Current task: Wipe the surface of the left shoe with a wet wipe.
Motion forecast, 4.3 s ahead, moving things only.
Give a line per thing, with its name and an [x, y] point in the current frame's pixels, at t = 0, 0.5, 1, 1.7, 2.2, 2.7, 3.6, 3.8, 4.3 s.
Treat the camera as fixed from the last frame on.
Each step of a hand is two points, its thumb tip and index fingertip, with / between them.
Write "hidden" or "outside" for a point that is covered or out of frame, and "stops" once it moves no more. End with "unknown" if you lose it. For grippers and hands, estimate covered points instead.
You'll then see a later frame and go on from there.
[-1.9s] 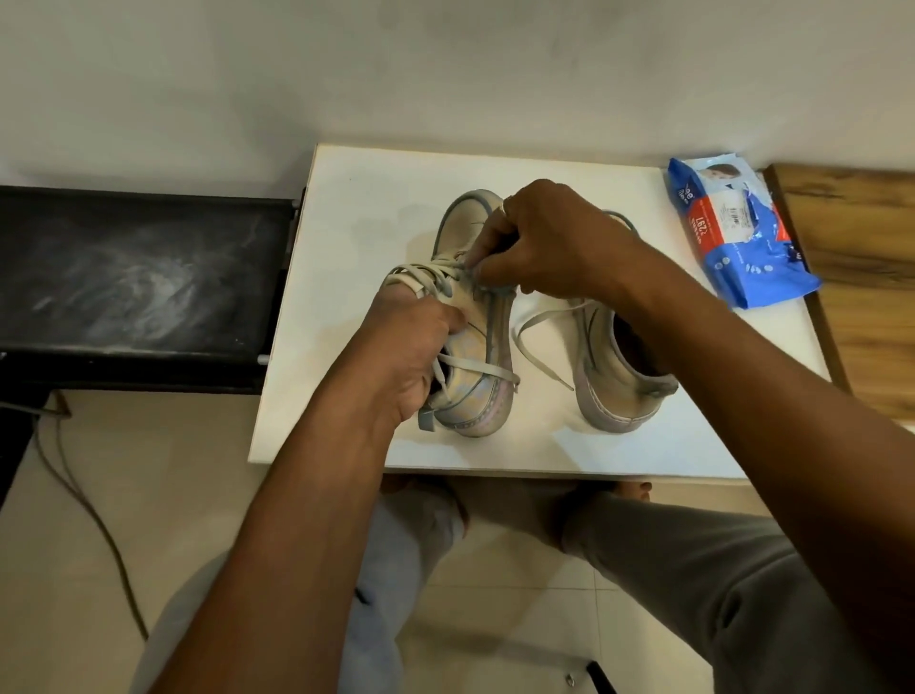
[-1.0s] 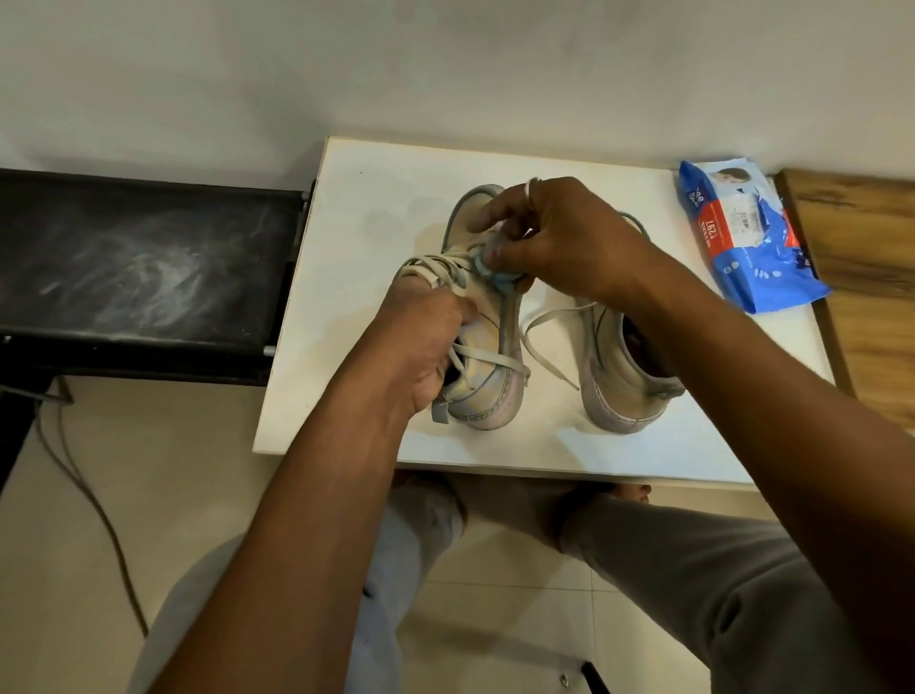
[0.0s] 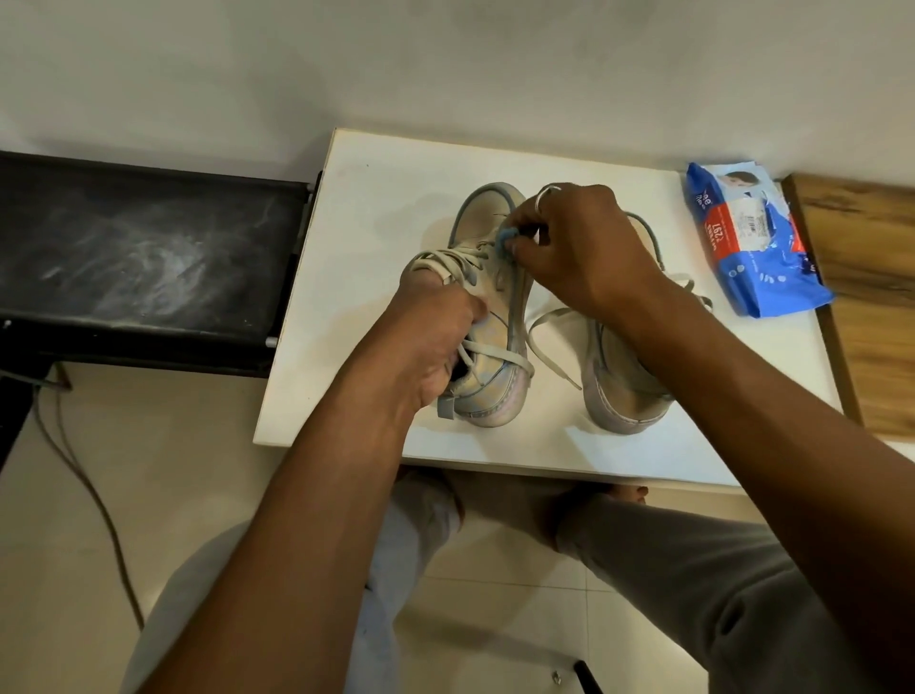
crumpled blue wet wipe: [506, 238] [514, 228] [505, 238] [490, 250] [488, 286] [503, 309] [485, 312] [514, 334] [474, 294]
left hand: [487, 307]/[493, 277] [487, 307]/[488, 276] [484, 309]/[491, 278] [483, 310]/[488, 278] [478, 307]/[492, 271] [472, 274]/[496, 257] [461, 264]/[499, 262] stops
right hand: [512, 234]/[501, 225] [517, 225]/[512, 218] [508, 235]/[506, 227] [492, 248]/[489, 243] [491, 288]/[487, 278] [504, 304]/[501, 294] [483, 316]/[479, 310] [509, 334]/[503, 331] [481, 292]/[484, 291]

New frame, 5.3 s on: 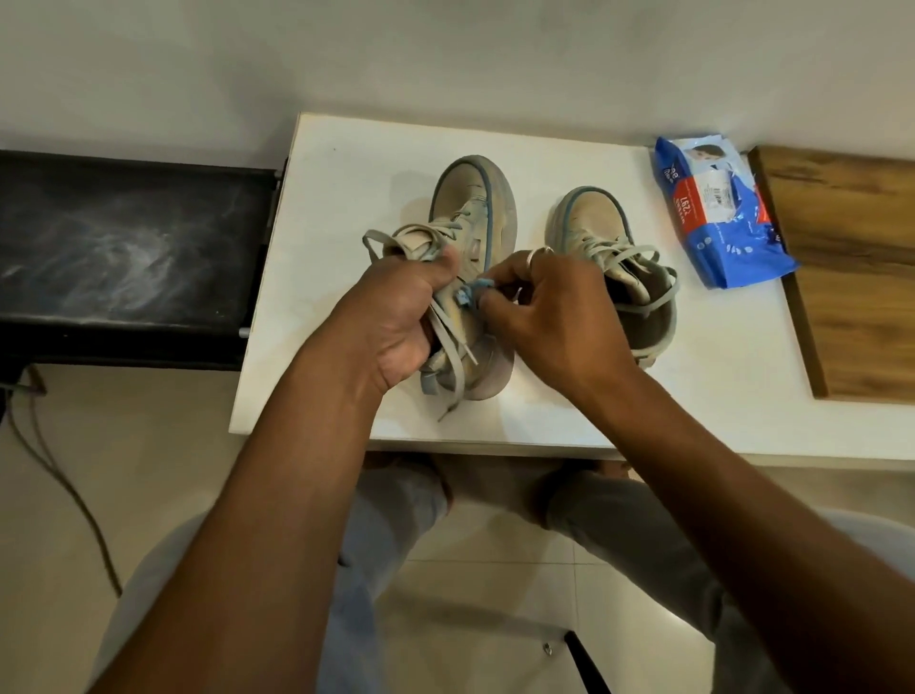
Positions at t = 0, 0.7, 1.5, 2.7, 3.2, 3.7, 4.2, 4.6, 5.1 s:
crumpled blue wet wipe: [472, 292] [449, 304] [435, 272] [451, 299] [446, 268] [445, 287] [471, 245] [464, 201] [462, 205]
left hand: [457, 255]/[473, 249] [436, 230]/[472, 243] [420, 226]/[465, 237] [417, 227]/[468, 236] [424, 230]/[475, 236] [415, 227]/[466, 232] [466, 267]/[466, 246] [466, 274]/[467, 252] [467, 280]/[471, 253]
right hand: [473, 289]/[474, 290] [449, 310]/[448, 307] [439, 269]/[439, 270] [455, 295]/[463, 303] [454, 257]/[459, 263] [448, 280]/[455, 287] [481, 241]/[469, 225] [473, 191]/[464, 185] [465, 200]/[467, 199]

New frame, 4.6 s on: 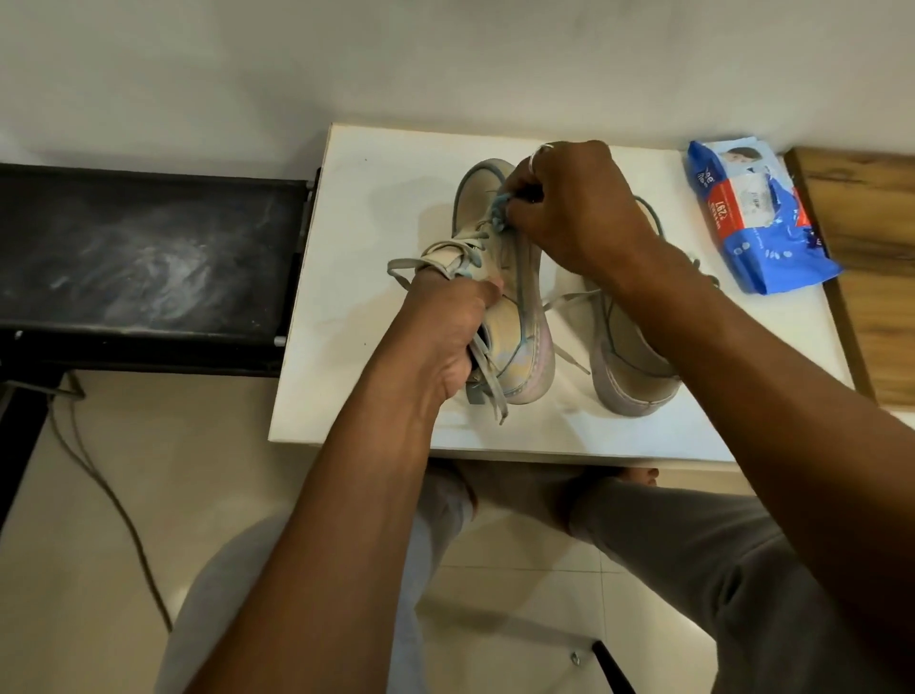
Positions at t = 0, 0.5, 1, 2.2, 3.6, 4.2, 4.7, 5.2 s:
crumpled blue wet wipe: [499, 210] [497, 214] [498, 232] [497, 224] [494, 188] [463, 164] [474, 163] [461, 160]
left hand: [502, 283]/[501, 261] [502, 289]/[506, 262] [501, 291]/[501, 265] [494, 270]/[484, 260] [488, 270]/[473, 261] [487, 271]/[475, 263] [488, 267]/[472, 260] [482, 274]/[475, 261]
right hand: [509, 200]/[499, 194] [501, 209]/[502, 208] [502, 231]/[500, 224] [502, 219]/[505, 214] [501, 184]/[503, 193] [468, 146]/[471, 148] [476, 155]/[477, 156] [467, 149]/[478, 151]

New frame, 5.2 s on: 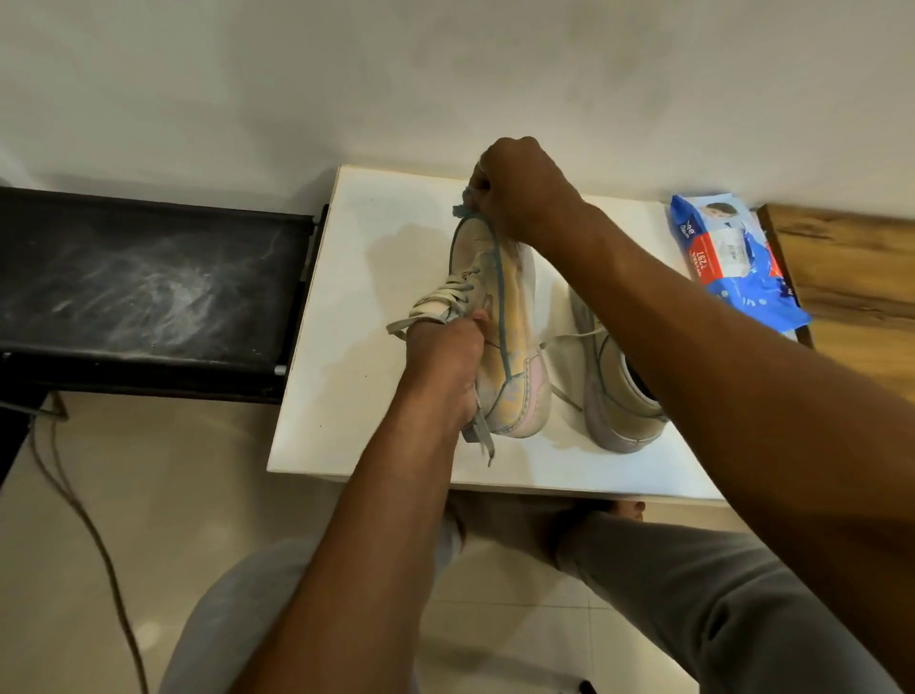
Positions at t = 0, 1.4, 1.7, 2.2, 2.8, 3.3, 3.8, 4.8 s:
crumpled blue wet wipe: [465, 208] [498, 252] [491, 237] [465, 212] [510, 354] [514, 370] [515, 377] [495, 371]
left hand: [482, 314]/[475, 301] [493, 310]/[482, 302] [496, 306]/[481, 300] [485, 315]/[475, 306] [481, 315]/[482, 301] [482, 313]/[479, 306] [483, 312]/[483, 305] [477, 335]/[485, 329]
right hand: [470, 199]/[480, 200] [503, 252]/[512, 261] [500, 232]/[500, 235] [486, 203]/[473, 208] [521, 350]/[512, 347] [527, 365]/[519, 363] [524, 375]/[513, 370] [503, 368]/[490, 352]

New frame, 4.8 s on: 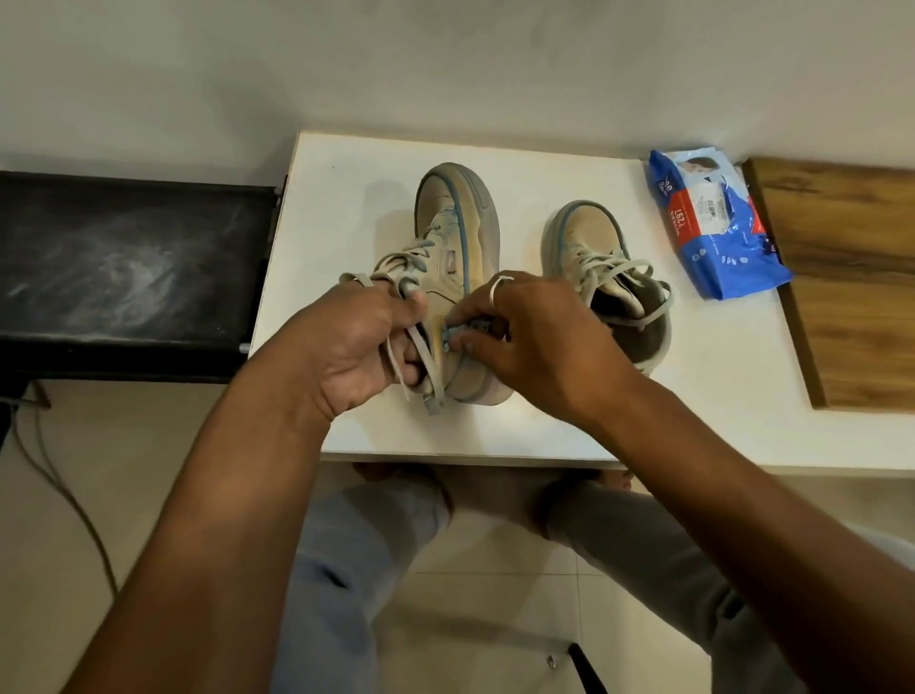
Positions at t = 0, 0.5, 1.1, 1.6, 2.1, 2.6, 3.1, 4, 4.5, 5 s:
crumpled blue wet wipe: [452, 336] [437, 290] [436, 332] [432, 390] [453, 344] [474, 309] [440, 306] [462, 291] [431, 308] [458, 312]
left hand: [433, 299]/[444, 294] [428, 270]/[454, 269] [417, 271]/[442, 266] [412, 269]/[445, 270] [415, 265]/[443, 265] [430, 263]/[443, 274] [422, 265]/[443, 272] [430, 261]/[459, 269] stops
right hand: [460, 333]/[446, 317] [451, 282]/[444, 271] [432, 326]/[429, 319] [434, 382]/[429, 373] [461, 337]/[456, 326] [483, 302]/[473, 288] [457, 304]/[440, 285] [467, 279]/[467, 280] [446, 297]/[432, 283] [463, 298]/[466, 303]

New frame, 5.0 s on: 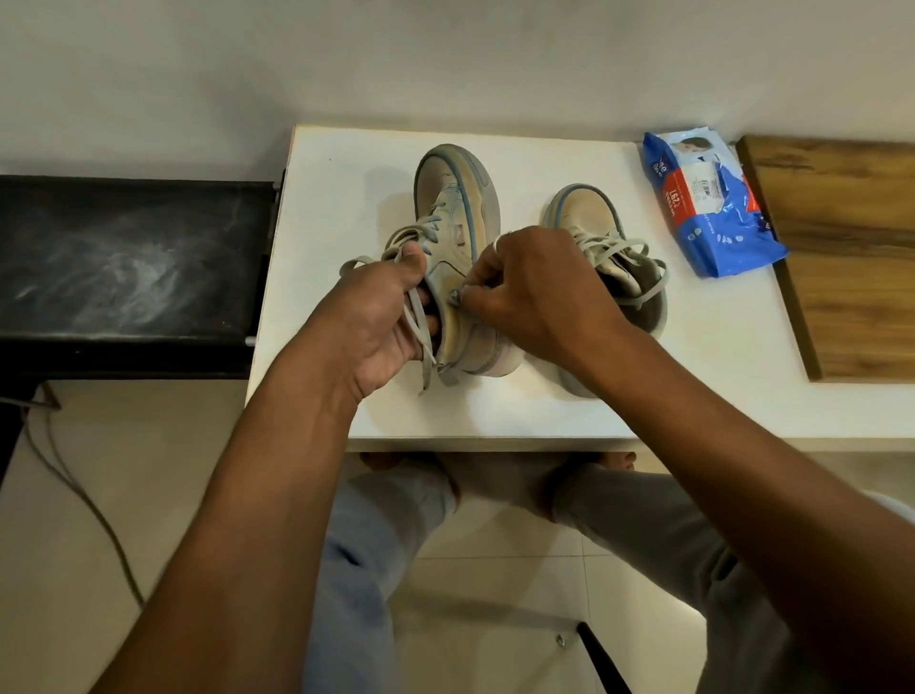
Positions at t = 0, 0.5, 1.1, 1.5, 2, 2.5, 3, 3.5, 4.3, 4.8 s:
crumpled blue wet wipe: [457, 296] [437, 275] [481, 316] [471, 318] [468, 344] [460, 318] [469, 289] [459, 293] [461, 341] [464, 336]
left hand: [425, 249]/[452, 253] [425, 247]/[455, 250] [419, 250]/[446, 256] [475, 289]/[446, 263] [450, 292]/[442, 271] [448, 304]/[454, 274] [436, 320]/[453, 275] [422, 332]/[460, 275] [426, 318]/[469, 266] [423, 317]/[461, 274]
right hand: [463, 282]/[465, 287] [452, 266]/[440, 257] [485, 311]/[476, 300] [484, 316]/[466, 302] [481, 340]/[464, 336] [474, 312]/[451, 306] [487, 283]/[463, 274] [471, 289]/[457, 278] [471, 334]/[458, 320] [478, 329]/[463, 315]

